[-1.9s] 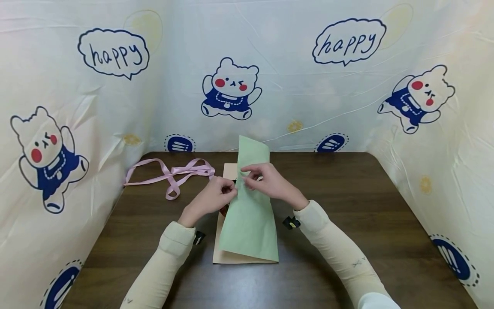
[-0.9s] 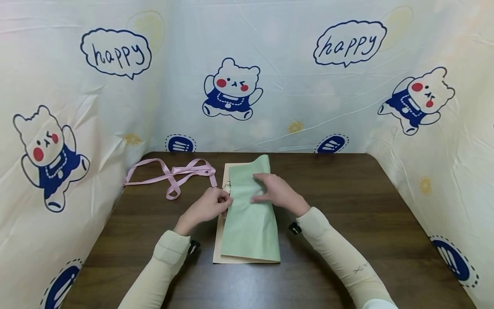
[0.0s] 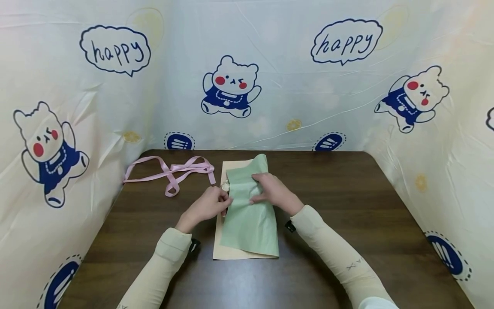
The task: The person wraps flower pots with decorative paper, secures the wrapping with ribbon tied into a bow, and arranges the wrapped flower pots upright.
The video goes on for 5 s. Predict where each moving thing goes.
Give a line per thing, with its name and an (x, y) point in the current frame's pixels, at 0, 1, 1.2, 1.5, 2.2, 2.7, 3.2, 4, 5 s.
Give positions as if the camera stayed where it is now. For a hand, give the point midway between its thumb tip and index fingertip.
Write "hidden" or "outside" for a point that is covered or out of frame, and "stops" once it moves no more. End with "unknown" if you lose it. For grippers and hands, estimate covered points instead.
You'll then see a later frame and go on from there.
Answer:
green and peach wrapping paper: (248, 208) (249, 209) (249, 210) (249, 209) (249, 209) (248, 209) (248, 209) (248, 209) (249, 188)
small flower pot with flowers: (226, 189) hidden hidden hidden hidden hidden hidden hidden (242, 173)
left hand: (223, 205) (249, 192) (248, 191) (247, 190) (248, 192) (247, 193) (248, 191) (247, 190) (241, 201)
right hand: (243, 191) (241, 190) (242, 191) (242, 191) (245, 191) (245, 191) (246, 190) (246, 192) (252, 196)

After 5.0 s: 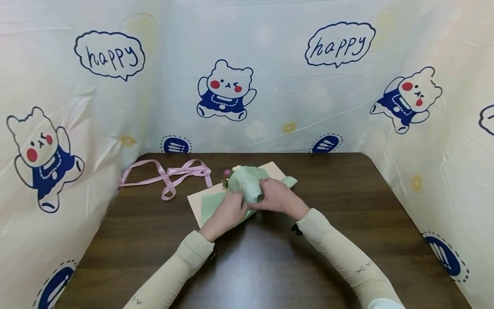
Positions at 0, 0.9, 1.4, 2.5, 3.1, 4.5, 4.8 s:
green and peach wrapping paper: (245, 191) (256, 188) (264, 184) (271, 181) (271, 181) (264, 183) (264, 183)
small flower pot with flowers: (233, 176) (246, 170) (254, 166) stops
left hand: (237, 203) (245, 195) (257, 187) (264, 191) (260, 186) (217, 190) (220, 190)
right hand: (248, 199) (257, 197) (267, 183) (275, 186) (266, 183) (260, 186) (261, 186)

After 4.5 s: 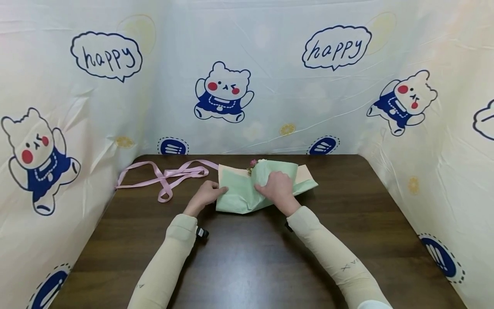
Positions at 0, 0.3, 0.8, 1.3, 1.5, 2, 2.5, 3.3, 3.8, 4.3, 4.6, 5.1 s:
left hand: (214, 192) (218, 192) (215, 194) (216, 192) (217, 192) (222, 194) (210, 210) (215, 199) (223, 194) (232, 191) stops

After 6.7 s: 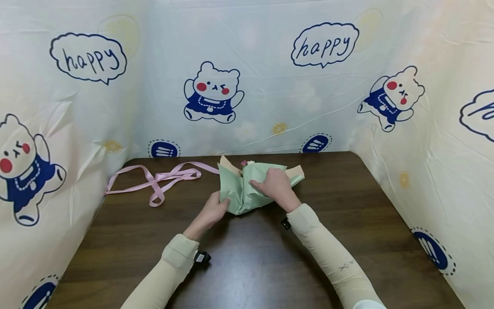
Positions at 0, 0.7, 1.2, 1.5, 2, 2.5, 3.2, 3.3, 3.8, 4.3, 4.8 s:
green and peach wrapping paper: (255, 185) (260, 183) (260, 184) (260, 184) (260, 184) (261, 182) (262, 182) (263, 181) (263, 182) (265, 181) (269, 183)
left hand: (225, 197) (236, 187) (233, 187) (235, 184) (236, 183) (242, 178) (250, 179) (250, 180) (255, 183) (257, 183) (263, 185)
right hand: (252, 184) (250, 185) (250, 184) (252, 185) (255, 185) (259, 190) (256, 188) (256, 188) (259, 189) (279, 182) (282, 180)

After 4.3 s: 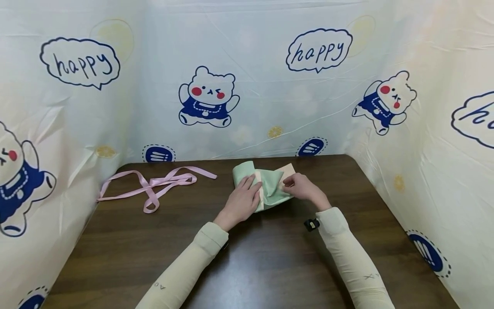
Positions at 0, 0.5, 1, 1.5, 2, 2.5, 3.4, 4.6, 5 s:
green and peach wrapping paper: (262, 185) (266, 187) (267, 187) (268, 187) (270, 188) stops
left hand: (253, 188) (259, 189) (262, 189) (263, 190) (265, 191) (269, 195) stops
right hand: (276, 186) (279, 183) (276, 180) (274, 184) (289, 190) (290, 191) (290, 191) (288, 190) (286, 192)

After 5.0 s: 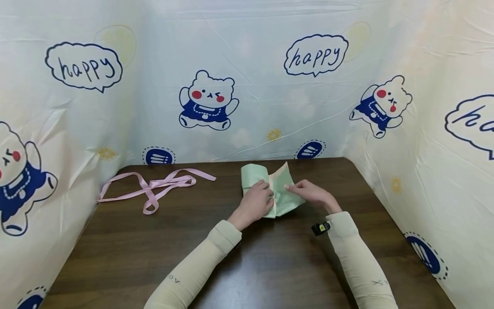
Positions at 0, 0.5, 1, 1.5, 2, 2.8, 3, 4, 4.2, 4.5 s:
green and peach wrapping paper: (270, 190) (269, 189) (264, 190) (262, 189) (260, 190) (257, 189) stops
left hand: (266, 198) (267, 197) (266, 195) (265, 196) (261, 200) (259, 198) (256, 198) (250, 201) (248, 201) (245, 201)
right hand: (284, 194) (281, 197) (272, 194) (267, 192) (263, 191) (257, 191) (256, 192) (251, 197) (248, 197) (246, 193)

